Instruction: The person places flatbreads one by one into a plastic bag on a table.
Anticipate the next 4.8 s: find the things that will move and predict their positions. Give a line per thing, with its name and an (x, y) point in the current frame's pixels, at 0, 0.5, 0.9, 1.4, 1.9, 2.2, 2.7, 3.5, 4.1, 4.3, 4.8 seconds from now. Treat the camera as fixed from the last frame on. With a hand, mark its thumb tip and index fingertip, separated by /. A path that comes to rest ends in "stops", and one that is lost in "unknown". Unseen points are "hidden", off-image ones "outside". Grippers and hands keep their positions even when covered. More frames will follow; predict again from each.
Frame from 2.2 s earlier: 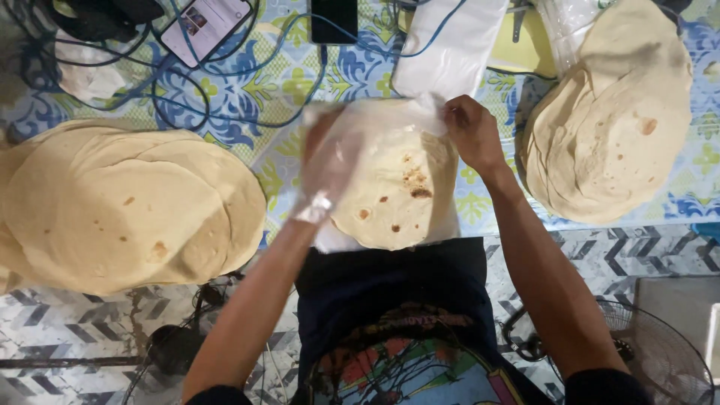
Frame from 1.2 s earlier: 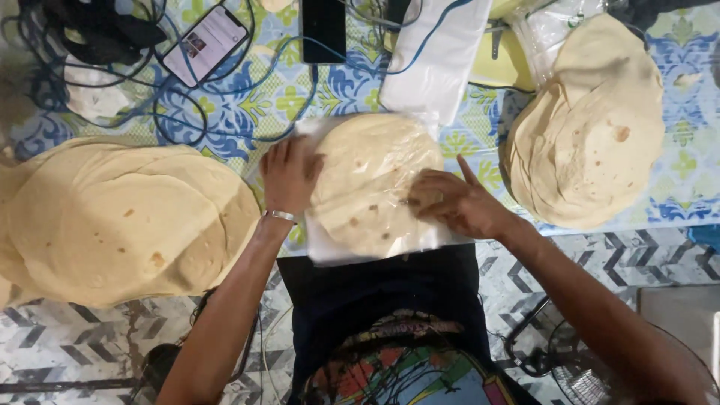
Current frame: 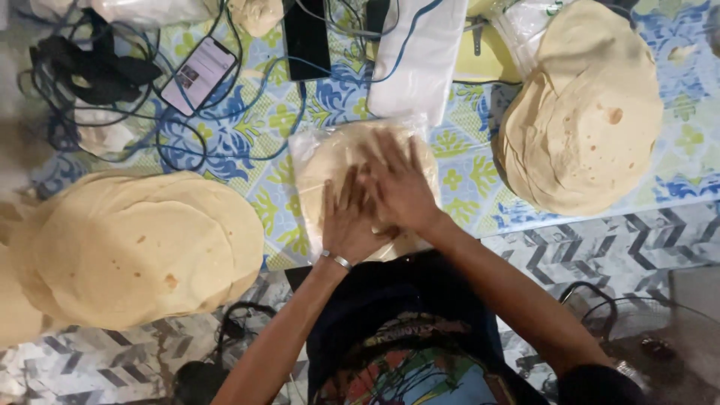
round flatbread with a brown spot: (600, 135) (600, 135) (623, 156) (693, 154) outside (426, 237) (380, 208) (375, 190) (369, 196) (366, 197) (368, 190)
left hand: (399, 231)/(378, 178) (387, 250)/(373, 207) (361, 237)/(361, 235) (348, 223)/(345, 221) (412, 262)/(413, 248) (369, 239)/(362, 221) (330, 212)/(321, 187) (328, 214)/(322, 191) (389, 204)/(373, 171) (385, 203)/(369, 170) (377, 200)/(362, 166)
right hand: (362, 185)/(363, 153) (433, 155)/(453, 119) (605, 151)/(613, 150) outside outside (488, 185)/(477, 161) (450, 174)/(444, 143) (443, 176)/(434, 157) (414, 139)/(419, 137) (413, 131)/(417, 126) (454, 71)/(453, 71)

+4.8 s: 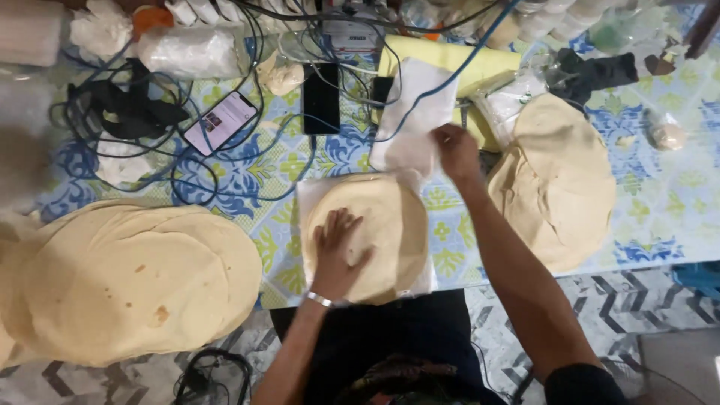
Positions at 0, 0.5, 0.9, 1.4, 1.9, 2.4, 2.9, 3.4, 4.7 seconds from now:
clear plastic sheet: (419, 121) (451, 192) (388, 238) (305, 278) (391, 286) (379, 299) (362, 235) stops
clear plastic sheet: hidden (458, 187) (480, 152) (341, 302) (585, 317) (479, 289) (447, 253) (447, 253) (576, 176)
round pale flatbread: (560, 139) (560, 139) (560, 139) (560, 139) (560, 139) (560, 139) (560, 139) (560, 139) (601, 132)
left hand: (366, 248)/(352, 217) (447, 204)/(442, 197) (317, 269)/(314, 258) (341, 306)/(337, 298) (366, 302)/(380, 299) (354, 257)/(368, 255) (312, 208)/(302, 183) (302, 200)/(283, 180) (313, 281)/(310, 266)
right hand: (429, 139)/(429, 139) (469, 201)/(473, 201) (510, 132)/(527, 125) (362, 284)/(359, 259) (597, 292)/(584, 271) (428, 265)/(419, 258) (404, 197)/(408, 203) (419, 188)/(420, 184) (633, 148)/(633, 146)

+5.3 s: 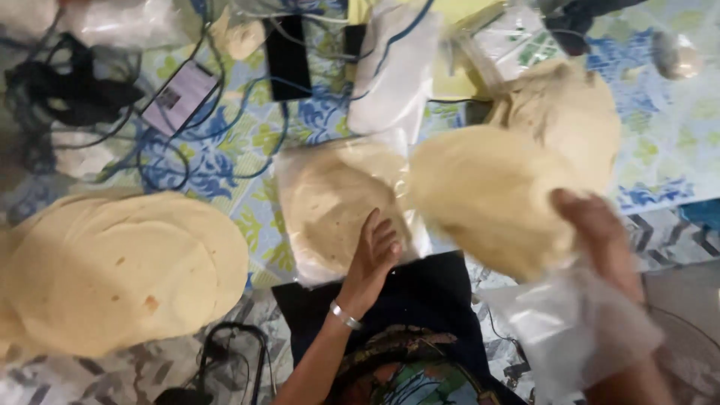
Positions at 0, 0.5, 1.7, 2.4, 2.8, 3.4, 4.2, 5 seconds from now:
clear plastic sheet: (574, 326) (429, 262) (434, 271) (398, 253) (372, 232) (355, 204) stops
round pale flatbread: (495, 200) (354, 205) stops
left hand: (385, 245)/(374, 221) (307, 238)/(302, 232) (363, 210)/(345, 176) (348, 240)/(347, 236) (310, 212)/(316, 206) (288, 167)/(284, 153) (353, 197)/(331, 162) (352, 201)/(320, 168)
right hand: (575, 210)/(568, 193) (408, 192)/(407, 192) (411, 199)/(410, 176) (407, 245)/(396, 195) (408, 190)/(407, 183) (400, 141)/(401, 149) (357, 189)/(357, 150) (355, 192)/(353, 151)

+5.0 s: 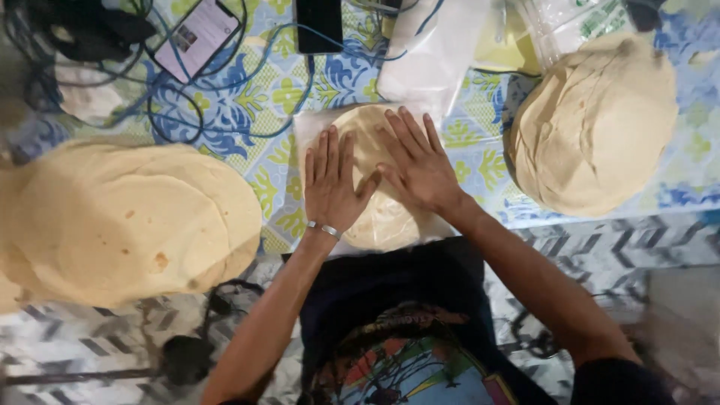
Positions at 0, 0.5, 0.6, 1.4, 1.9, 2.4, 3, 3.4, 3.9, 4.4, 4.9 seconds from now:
round pale flatbread: (608, 120) (608, 120) (608, 120) (621, 138) (661, 137) (669, 228) (366, 174) (367, 176) stops
clear plastic sheet: hidden hidden hidden hidden hidden hidden hidden hidden hidden (456, 52) (455, 161)
left hand: (375, 175)/(346, 135) (357, 175)/(344, 137) (358, 173)/(341, 133) (350, 215)/(331, 183) (345, 223)/(339, 202) (420, 246)/(425, 231) (312, 195)/(299, 186) (318, 190)/(287, 168) (373, 182)/(362, 148) (362, 180)/(354, 151) (441, 222)/(440, 208)
right hand: (380, 166)/(383, 121) (412, 155)/(417, 112) (444, 146)/(448, 117) (615, 129)/(625, 131) (704, 149)/(718, 138) (699, 208)/(689, 192) (427, 158)/(433, 154) (429, 152)/(437, 147) (410, 141)/(417, 122) (475, 71)/(483, 77) (448, 222)/(458, 223)

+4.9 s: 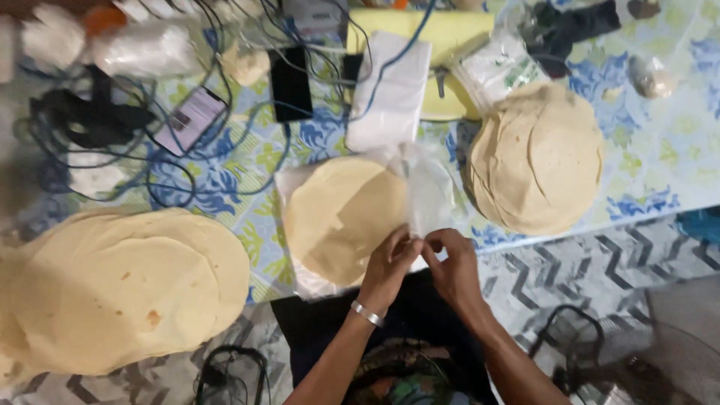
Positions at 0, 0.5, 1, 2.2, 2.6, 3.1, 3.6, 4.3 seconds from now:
clear plastic sheet: (425, 194) (415, 234) (373, 267) (357, 223) (357, 225) (350, 220) stops
clear plastic sheet: (431, 194) (424, 231) (561, 290) (439, 234) (441, 237) (473, 239) (555, 244) (681, 172)
round flatbread with small brown spots: (548, 155) (548, 155) (548, 155) (548, 155) (548, 155) (548, 155) (558, 157) (707, 177)
left hand: (412, 245)/(413, 235) (393, 271)/(390, 265) (304, 249)/(306, 247) (286, 189)/(282, 186) (285, 189)/(272, 181) (364, 251)/(340, 208) (347, 277)/(329, 254) (364, 288)/(352, 263)
right hand: (419, 245)/(429, 245) (403, 271)/(410, 266) (613, 214)/(607, 202) (394, 158)/(396, 161) (397, 157)/(403, 155) (388, 249)/(384, 184) (546, 163)/(556, 165) outside

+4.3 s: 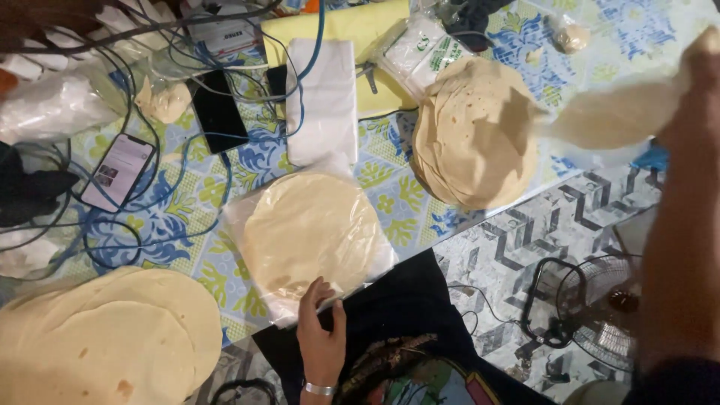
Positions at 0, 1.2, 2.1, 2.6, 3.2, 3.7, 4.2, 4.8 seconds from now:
clear plastic sheet: (602, 113) (408, 296) (408, 285) (371, 284) (324, 270) (310, 248) (311, 241) (311, 241)
round flatbread with small brown spots: (624, 113) (310, 235) (306, 231) (308, 238) stops
left hand: (338, 301)/(320, 278) (263, 270)/(243, 258) (309, 250)/(269, 222) (345, 287)/(337, 282) (257, 253)/(249, 244) (249, 222)/(239, 211) (247, 223)/(223, 210) (324, 262)/(285, 231)
right hand: (682, 63)/(664, 65) (359, 209)/(359, 199) (350, 243)/(358, 191) (382, 220)/(371, 192) (348, 200)/(350, 191) (339, 177)/(340, 179) (336, 173)/(341, 159) (340, 217)/(337, 181)

